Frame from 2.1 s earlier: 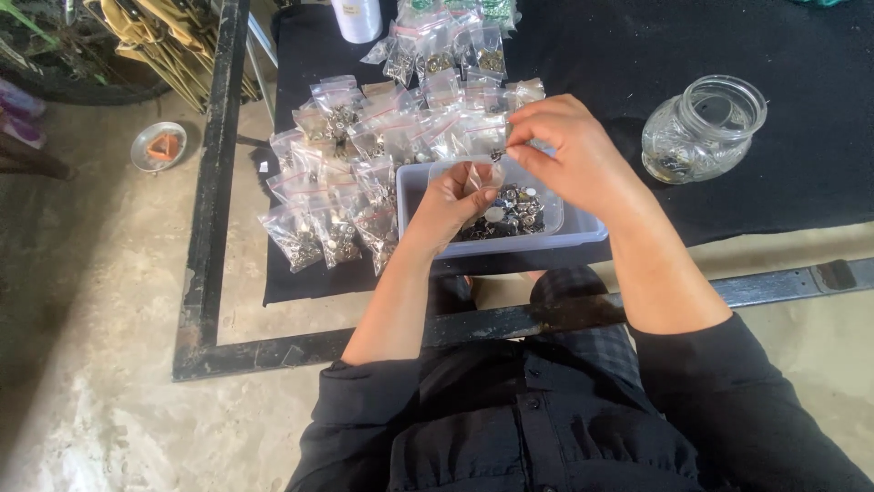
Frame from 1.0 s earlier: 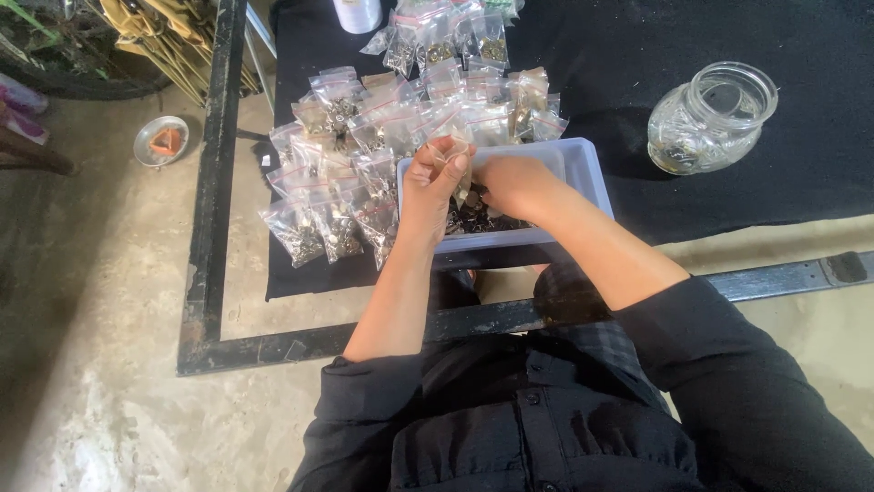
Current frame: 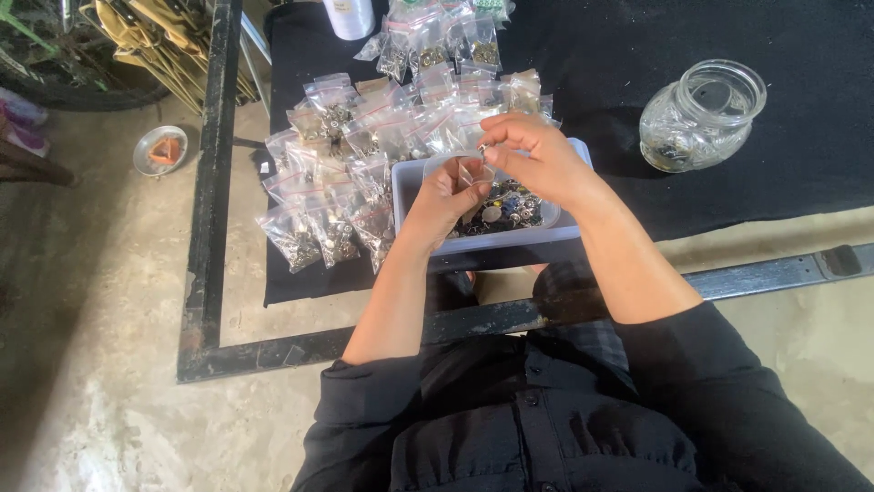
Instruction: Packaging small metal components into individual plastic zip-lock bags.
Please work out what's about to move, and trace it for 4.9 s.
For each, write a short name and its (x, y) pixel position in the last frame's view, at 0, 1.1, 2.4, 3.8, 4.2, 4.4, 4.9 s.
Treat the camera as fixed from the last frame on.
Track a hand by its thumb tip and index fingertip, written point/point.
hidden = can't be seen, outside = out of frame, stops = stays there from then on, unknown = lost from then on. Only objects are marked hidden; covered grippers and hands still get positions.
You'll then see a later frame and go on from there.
small ornate metal button: hidden hidden (518, 155) (479, 159) (470, 172) (469, 175) hidden
left hand: (491, 189)/(481, 175) (470, 171)/(456, 176) (473, 174)/(451, 180) (487, 185)/(477, 177) (486, 187)/(467, 186) (486, 187)/(473, 182) (498, 193)/(491, 170)
right hand: (487, 157)/(480, 148) (505, 193)/(503, 198) (512, 173)/(502, 146) (489, 151)/(469, 155) (480, 163)/(464, 171) (476, 167)/(462, 174) (492, 178)/(490, 178)

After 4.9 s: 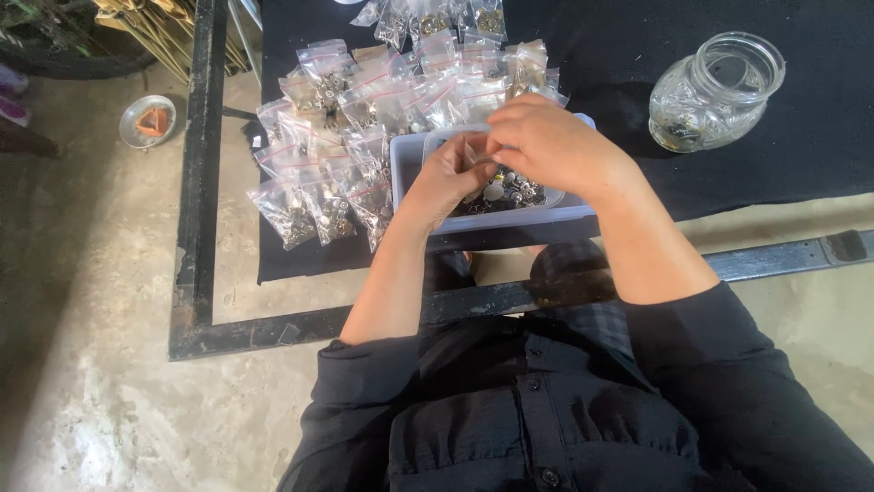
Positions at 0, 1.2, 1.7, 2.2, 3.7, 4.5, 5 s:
zip-lock bag of brassy metal parts: (477, 167) (464, 154) (479, 160) (479, 168) (489, 166) (471, 148) (479, 150)
round black button: hidden hidden (512, 128) (488, 143) hidden hidden hidden
left hand: (504, 169)/(496, 144) (454, 128)/(472, 119) (471, 133)/(498, 132) (503, 163)/(502, 144) (505, 193)/(509, 154) (498, 166)/(488, 126) (462, 138)/(490, 119)
right hand: (497, 153)/(496, 153) (495, 174)/(500, 172) (512, 114)/(508, 104) (490, 141)/(487, 131) (510, 173)/(503, 147) (518, 180)/(528, 183) (528, 136)/(516, 127)

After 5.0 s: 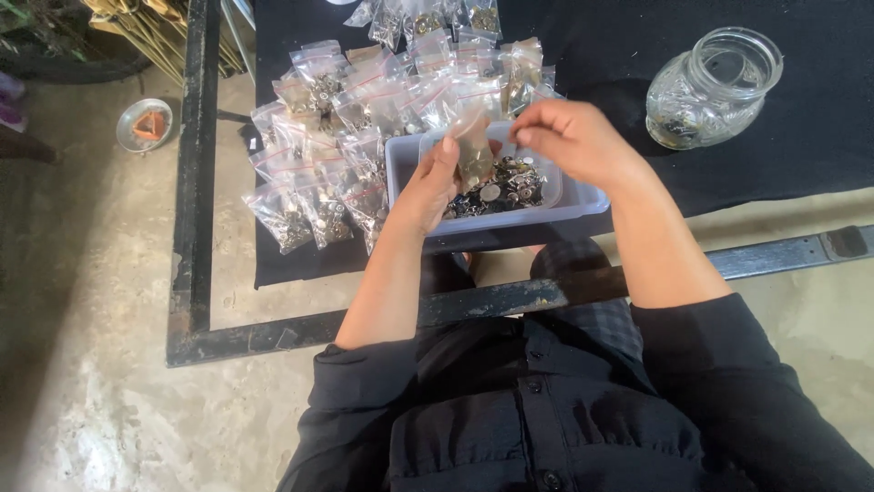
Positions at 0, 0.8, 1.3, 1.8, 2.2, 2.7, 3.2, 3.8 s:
zip-lock bag of brassy metal parts: (472, 150) (484, 156) (477, 158) (469, 149) (470, 148) (482, 161) (481, 166) (443, 137)
tiny metal piece: (516, 145) (487, 130) hidden hidden hidden hidden hidden hidden
small dark metal stud: hidden hidden hidden hidden (510, 163) (506, 118) (482, 134) hidden
left hand: (455, 139)/(484, 118) (483, 169)/(491, 152) (466, 155)/(492, 141) (460, 146)/(476, 128) (462, 145)/(478, 128) (474, 158)/(494, 136) (470, 161)/(495, 136) (413, 129)/(439, 103)
right hand: (523, 135)/(510, 126) (498, 135)/(489, 131) (507, 126)/(481, 132) (537, 176)/(536, 179) (513, 165)/(518, 168) (513, 119)/(503, 113) (490, 124)/(477, 134) (492, 176)/(483, 170)

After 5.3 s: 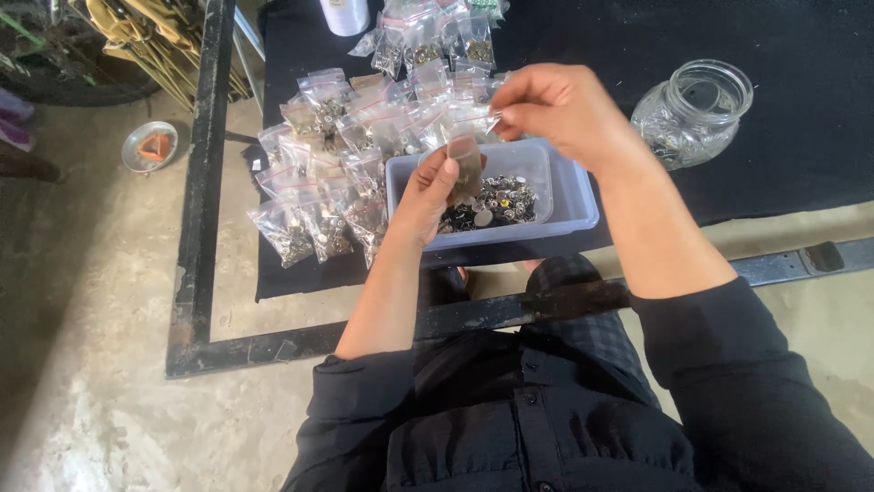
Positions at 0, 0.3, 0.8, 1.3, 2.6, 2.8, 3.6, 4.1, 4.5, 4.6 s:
zip-lock bag of brassy metal parts: (464, 167) (468, 174) (463, 177) (466, 170) (512, 113) stops
zip-lock bag of dark silver metal parts: hidden hidden hidden hidden hidden hidden hidden (541, 88) (558, 68) (553, 67)
small shiny metal stud: (494, 118) (468, 133) hidden hidden hidden hidden hidden hidden hidden hidden
left hand: (452, 163)/(476, 148) (464, 173)/(479, 154) (442, 161)/(483, 151) (491, 183)/(489, 169) (485, 168)/(497, 157) stops
right hand: (501, 113)/(494, 105) (475, 131)/(462, 128) (481, 149)/(474, 104) (479, 143)/(481, 149) (523, 108)/(523, 113) (517, 113)/(516, 112) (549, 102)/(544, 88) (556, 80)/(553, 79) (582, 50)/(580, 47) (576, 47)/(575, 48)

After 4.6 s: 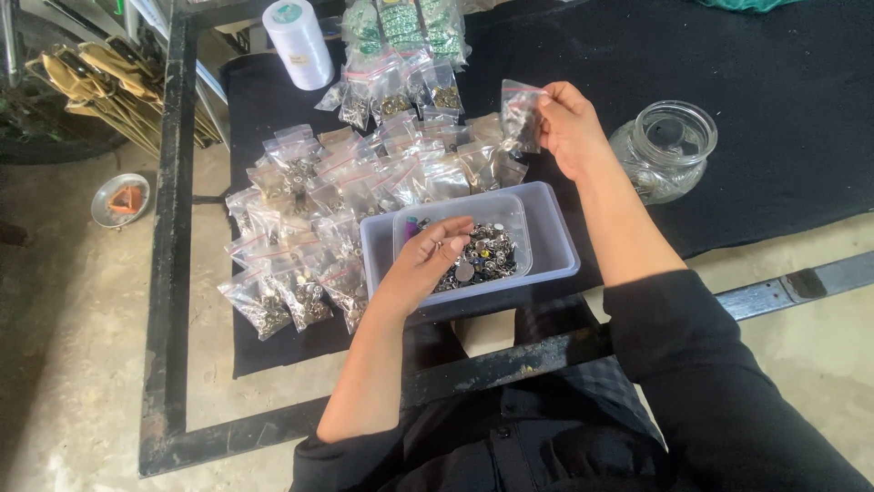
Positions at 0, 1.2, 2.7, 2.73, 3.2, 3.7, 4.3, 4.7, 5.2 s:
zip-lock bag of dark silver metal parts: (519, 118) (474, 254) (466, 275) (464, 276) (465, 268) (464, 287) (453, 313) (454, 314) (448, 305)
left hand: (460, 238)/(472, 220) (478, 266)/(477, 246) (453, 253)/(457, 277) (452, 251)/(455, 277) (454, 249)/(456, 271) (455, 293)/(472, 272) (449, 313)/(481, 304) (463, 310)/(490, 300) (451, 295)/(472, 277)
right hand: (540, 97)/(539, 99) (489, 235)/(489, 231) (466, 267)/(481, 271) (465, 267)/(480, 271) (465, 270)/(478, 265) (475, 279)/(462, 281) (472, 304)/(453, 309) (467, 305)/(459, 303) (466, 296)/(451, 294)

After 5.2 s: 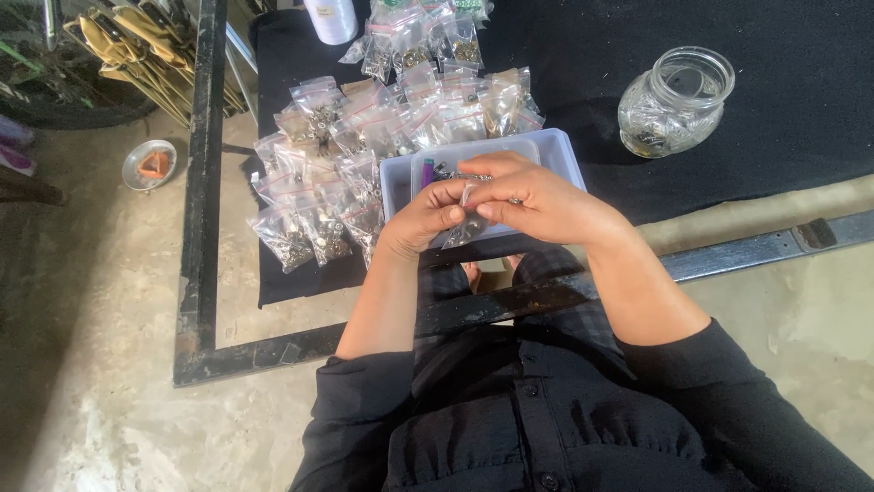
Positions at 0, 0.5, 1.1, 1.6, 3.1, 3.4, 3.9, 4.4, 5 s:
zip-lock bag of dark silver metal parts: (464, 221) (463, 207) (438, 170) (439, 170) (458, 182) (461, 183) (445, 178) (438, 171) (438, 170)
dark blue button: hidden hidden hidden hidden (487, 119) (473, 132) hidden hidden hidden
silver metal clasp: hidden hidden hidden hidden hidden hidden hidden (476, 190) (482, 152)
left hand: (467, 212)/(487, 201) (470, 196)/(489, 194) (430, 158)/(451, 142) (431, 156)/(447, 138) (459, 177)/(475, 156) (463, 181)/(481, 161) (436, 168)/(451, 146) (432, 160)/(446, 140) (434, 160)/(450, 146)
right hand: (482, 209)/(468, 209) (475, 193)/(457, 192) (524, 189)/(513, 183) (487, 193)/(483, 190) (491, 131)/(480, 118) (474, 145)/(464, 127) (483, 142)/(481, 137) (480, 197)/(478, 191) (491, 150)/(480, 142)

